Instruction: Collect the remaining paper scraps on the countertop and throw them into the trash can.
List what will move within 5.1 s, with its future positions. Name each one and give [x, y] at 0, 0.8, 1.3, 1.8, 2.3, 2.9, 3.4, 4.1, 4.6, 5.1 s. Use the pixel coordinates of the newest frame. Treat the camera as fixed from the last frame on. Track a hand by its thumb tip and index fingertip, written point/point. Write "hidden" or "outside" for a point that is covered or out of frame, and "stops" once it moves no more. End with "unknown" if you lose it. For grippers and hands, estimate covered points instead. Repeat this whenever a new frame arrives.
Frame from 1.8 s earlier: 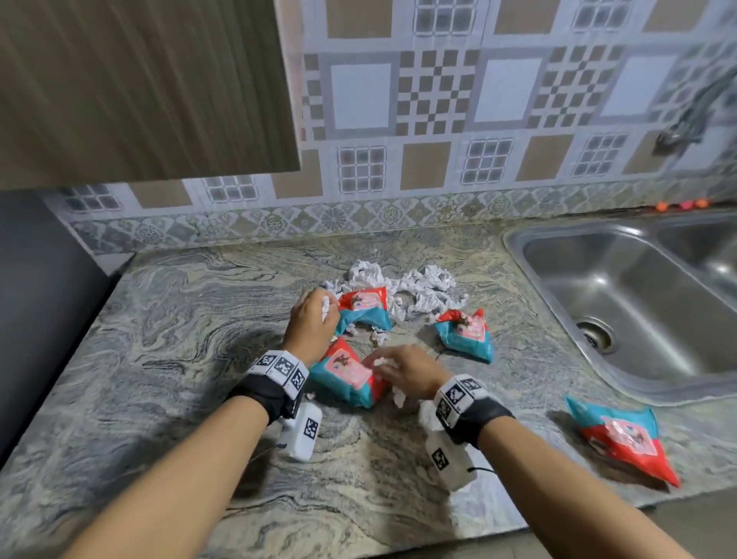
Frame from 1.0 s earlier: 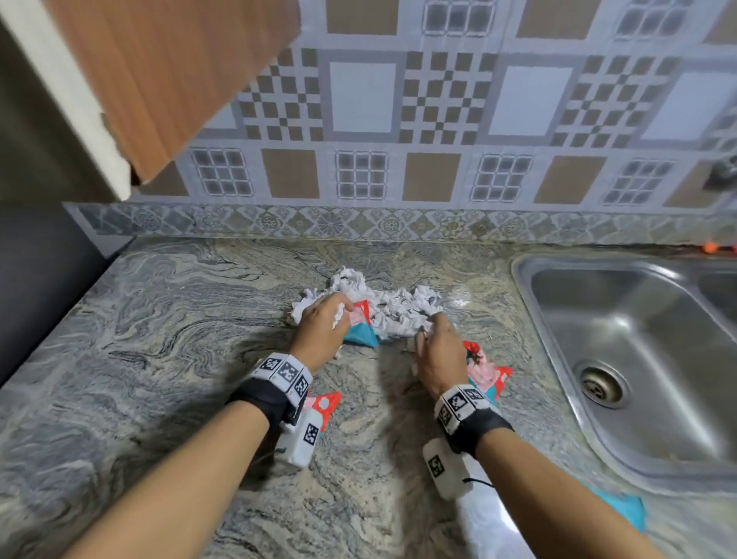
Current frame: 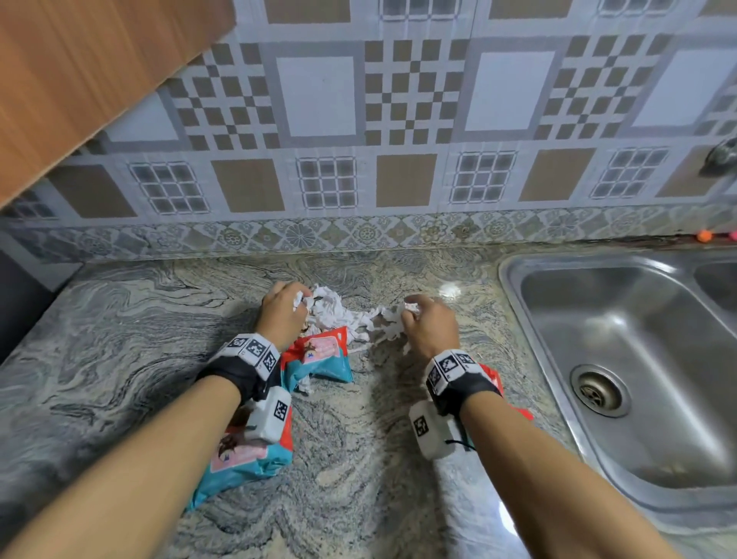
red and teal packaging bag: [317, 357] [317, 357] [317, 357] [317, 357] [342, 334] [371, 385] [371, 385] [371, 385] [368, 386] [289, 358]
bunch of white paper scraps: [313, 305] [320, 289] [266, 316] [293, 338] [321, 326] [308, 327] [341, 340] [294, 340] [306, 347] [260, 352]
bunch of white paper scraps: [397, 319] [411, 308] [363, 321] [379, 323] [368, 345] [396, 326] [392, 343] [349, 356] [398, 390] [333, 379]
left hand: [299, 304]/[308, 297] [329, 292]/[322, 292] [263, 304]/[257, 292] [299, 343]/[286, 329] [315, 330]/[314, 312] [313, 331]/[303, 322] [337, 349]/[338, 327] [295, 349]/[286, 331] [301, 359]/[288, 335] [252, 361]/[238, 350]
right hand: [403, 308]/[408, 294] [411, 306]/[415, 303] [369, 333]/[360, 318] [374, 318]/[375, 308] [337, 313]/[339, 315] [385, 308]/[384, 312] [382, 356]/[378, 340] [344, 351]/[341, 347] [380, 386]/[397, 399] [314, 374]/[316, 374]

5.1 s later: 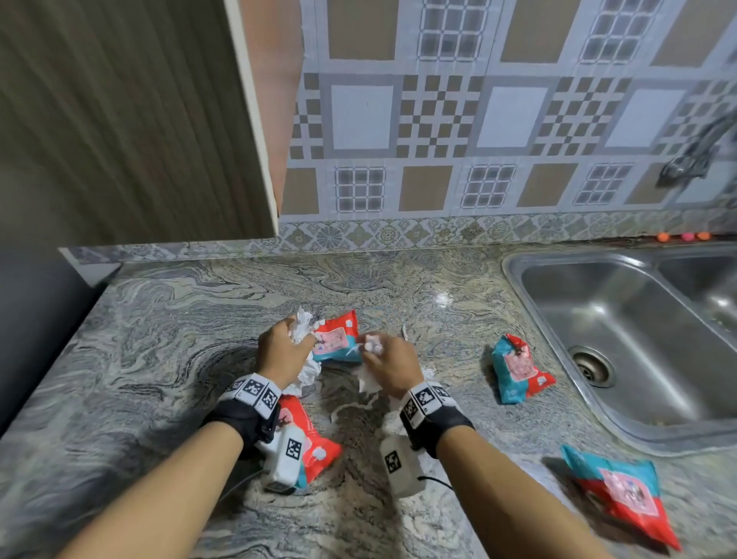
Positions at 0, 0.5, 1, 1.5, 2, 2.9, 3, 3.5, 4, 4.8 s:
red and teal packaging bag: [336, 339] [336, 339] [336, 339] [336, 339] [360, 301] stops
red and teal packaging bag: [304, 444] [304, 444] [304, 444] [304, 444] [304, 444] [385, 419] [403, 420] [406, 427] [419, 425] [458, 385]
bunch of white paper scraps: [304, 337] [284, 339] [262, 382] [264, 387] [264, 386] [210, 429] [211, 434] [232, 448] [286, 446] [288, 468]
bunch of white paper scraps: [372, 357] [421, 372] [379, 386] [325, 377] [371, 320] [348, 398] [369, 402] [314, 482] [392, 385] [443, 421]
left hand: [313, 335]/[297, 329] [292, 338]/[274, 324] [244, 386]/[272, 376] [254, 407]/[268, 386] [249, 401]/[264, 382] [193, 445]/[211, 411] [195, 450]/[211, 421] [230, 463]/[234, 448] [259, 463]/[282, 439] [296, 481]/[291, 460]
right hand: [369, 344]/[369, 345] [399, 378]/[400, 363] [351, 402]/[345, 390] [310, 383]/[302, 370] [364, 332]/[364, 306] [336, 402]/[338, 408] [362, 404]/[360, 412] [282, 504]/[279, 481] [383, 391]/[386, 381] [433, 425]/[436, 397]

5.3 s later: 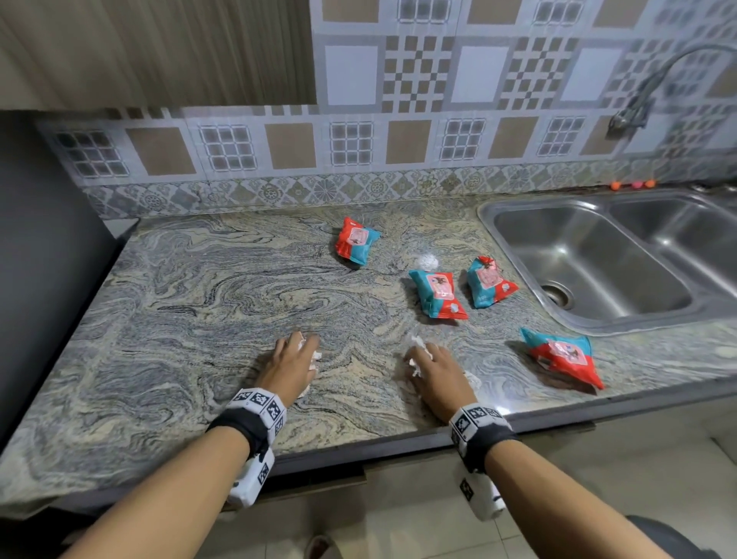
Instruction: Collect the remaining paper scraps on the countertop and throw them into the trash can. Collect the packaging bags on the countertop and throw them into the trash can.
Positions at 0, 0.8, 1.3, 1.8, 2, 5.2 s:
bunch of white paper scraps: [309, 360] [345, 426] outside outside outside hidden
bunch of white paper scraps: [421, 357] [468, 432] outside hidden hidden hidden
left hand: [313, 371]/[316, 346] [357, 419]/[351, 407] outside outside outside unknown
right hand: [411, 378]/[412, 362] [451, 414]/[450, 428] outside unknown

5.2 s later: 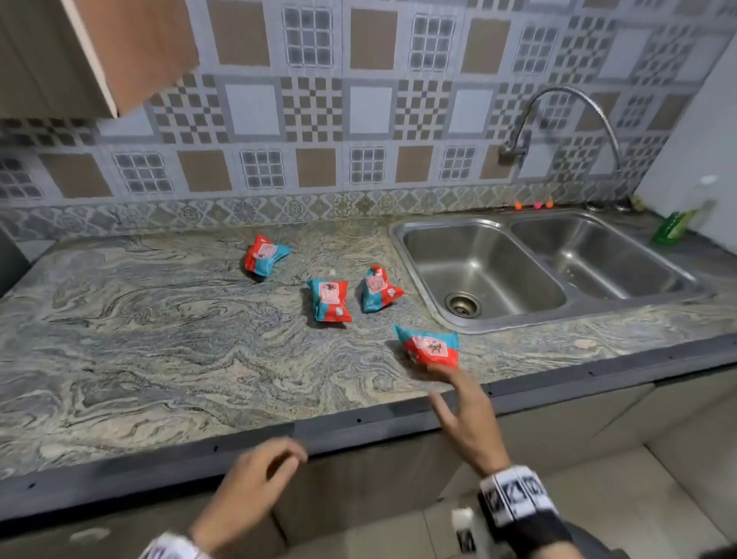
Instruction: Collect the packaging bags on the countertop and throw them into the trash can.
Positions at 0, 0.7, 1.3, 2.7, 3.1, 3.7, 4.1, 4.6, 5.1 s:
red and teal packaging bag: [265, 256] [265, 256] [273, 247] [449, 301] [532, 411] [615, 525] [559, 549] [568, 556] [572, 558]
red and teal packaging bag: [329, 300] [335, 296] [263, 263] [429, 327] [497, 435] [570, 530] [531, 554] outside outside
red and teal packaging bag: [379, 289] [379, 289] [369, 274] [529, 350] [685, 557] outside outside outside outside
red and teal packaging bag: [430, 348] [407, 310] [359, 288] [508, 368] outside outside outside outside outside

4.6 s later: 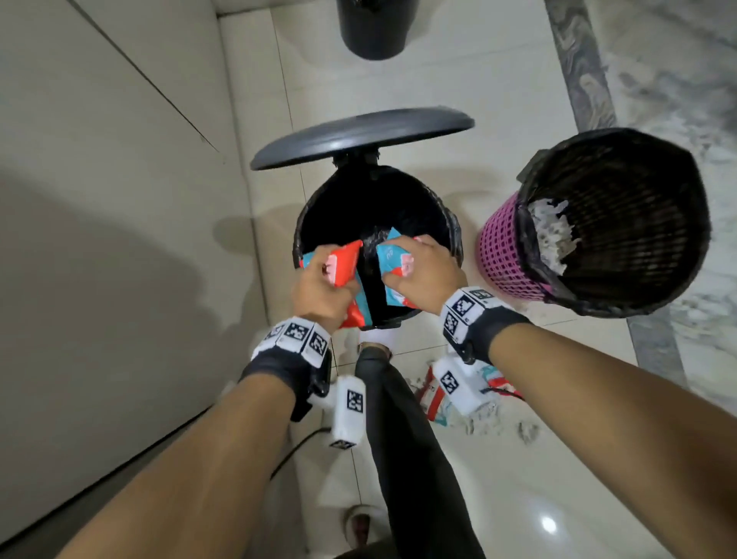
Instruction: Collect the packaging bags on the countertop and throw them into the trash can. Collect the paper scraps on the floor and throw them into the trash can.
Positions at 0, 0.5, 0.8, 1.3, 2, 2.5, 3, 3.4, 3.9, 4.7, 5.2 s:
red and teal packaging bag: [342, 265] [344, 241] [361, 246] hidden hidden hidden hidden hidden hidden hidden hidden
red and teal packaging bag: [355, 308] [352, 251] [355, 251] hidden hidden hidden hidden hidden hidden hidden hidden
red and teal packaging bag: [395, 258] [385, 234] [385, 226] hidden hidden hidden hidden hidden hidden hidden hidden
red and teal packaging bag: [398, 290] [390, 268] [376, 240] hidden hidden hidden hidden hidden hidden hidden hidden
bunch of shredded white paper: [471, 383] [471, 383] [471, 383] [471, 383] [471, 383] [471, 383] [468, 396] [468, 394] [465, 394] [462, 398] [469, 407]
bunch of shredded white paper: [489, 421] [489, 421] [489, 421] [489, 421] [489, 421] [547, 396] [570, 408] [556, 412] [570, 399] [583, 392] [534, 347]
left hand: [357, 286]/[350, 255] [353, 253]/[344, 233] [351, 290]/[356, 289] outside [576, 508]/[560, 487] [534, 424]/[511, 405] [498, 407]/[494, 390] [493, 405]/[489, 398] [483, 412]/[478, 403] [484, 404]/[480, 401] [493, 414]/[480, 403]
right hand: [387, 277]/[387, 243] [373, 254]/[386, 224] [422, 278]/[414, 268] outside [690, 468]/[681, 460] [544, 396]/[546, 386] [573, 405]/[561, 398] [556, 409]/[547, 402] [560, 389]/[553, 385] [574, 382]/[566, 379] [526, 349]/[525, 349]

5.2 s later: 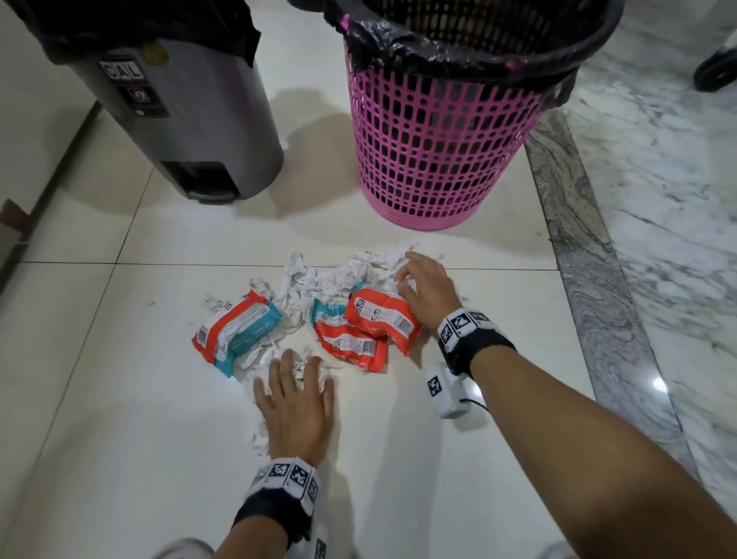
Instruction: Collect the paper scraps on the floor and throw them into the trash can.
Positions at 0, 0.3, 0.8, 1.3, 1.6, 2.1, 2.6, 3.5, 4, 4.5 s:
red and teal striped packaging bag: [382, 316] [385, 333] [391, 326] [391, 326] [391, 326] [456, 365] [529, 385] [619, 404] [585, 408] [585, 408]
bunch of shredded white paper: [294, 369] [283, 366] [311, 274] [328, 290] [313, 293] [302, 324] [326, 370] [314, 338] [339, 356] [348, 352]
bunch of shredded white paper: [408, 274] [425, 320] [378, 265] [386, 292] [414, 279] [400, 323] [432, 354] [539, 387] [440, 369] [452, 393]
left hand: [326, 382]/[314, 365] [314, 363]/[306, 363] [322, 264]/[313, 264] [335, 288]/[323, 276] [322, 292]/[329, 285] [307, 326]/[311, 319] [352, 379]/[319, 333] [331, 355]/[311, 330] [359, 367]/[339, 344] [350, 370]/[344, 345]
right hand: [399, 283]/[400, 287] [419, 325]/[418, 316] [387, 249]/[384, 243] [392, 295]/[395, 283] [423, 273]/[418, 283] [424, 325]/[409, 311] [424, 367]/[428, 349] [534, 382]/[526, 363] [436, 372]/[440, 361] [452, 391]/[446, 383]

